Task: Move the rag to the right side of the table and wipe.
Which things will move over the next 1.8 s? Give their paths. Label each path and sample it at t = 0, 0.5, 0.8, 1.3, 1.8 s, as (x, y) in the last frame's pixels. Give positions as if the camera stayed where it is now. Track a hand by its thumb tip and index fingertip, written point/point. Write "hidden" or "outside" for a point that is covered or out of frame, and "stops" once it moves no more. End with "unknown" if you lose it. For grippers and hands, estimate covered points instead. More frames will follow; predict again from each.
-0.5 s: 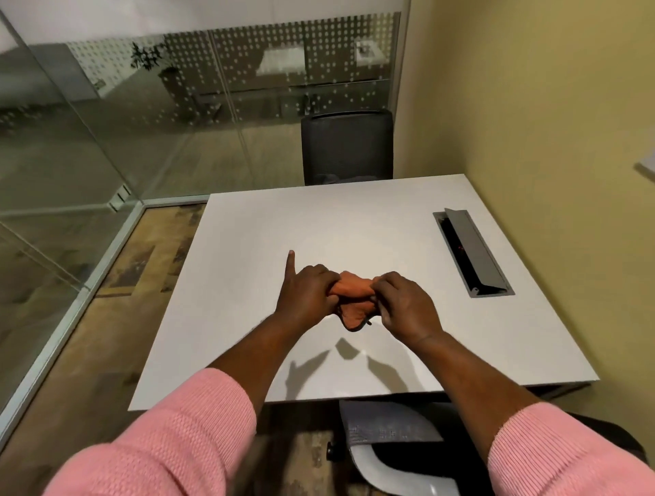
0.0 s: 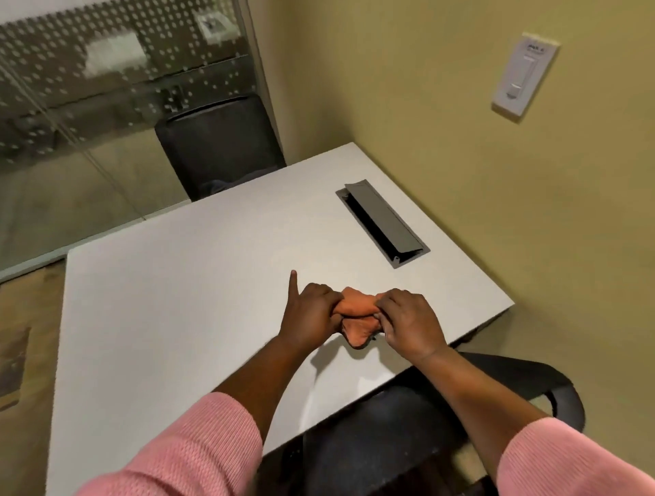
orange rag: (358, 315) (422, 291) (429, 284) (414, 289) (413, 288)
left hand: (342, 312)/(343, 302) (404, 285)/(408, 282) (411, 276)/(418, 277) (400, 309)/(414, 284) (397, 316)/(407, 282)
right hand: (385, 317)/(383, 307) (442, 301)/(444, 297) (437, 303)/(445, 294) (398, 322)/(424, 297) (395, 318)/(423, 294)

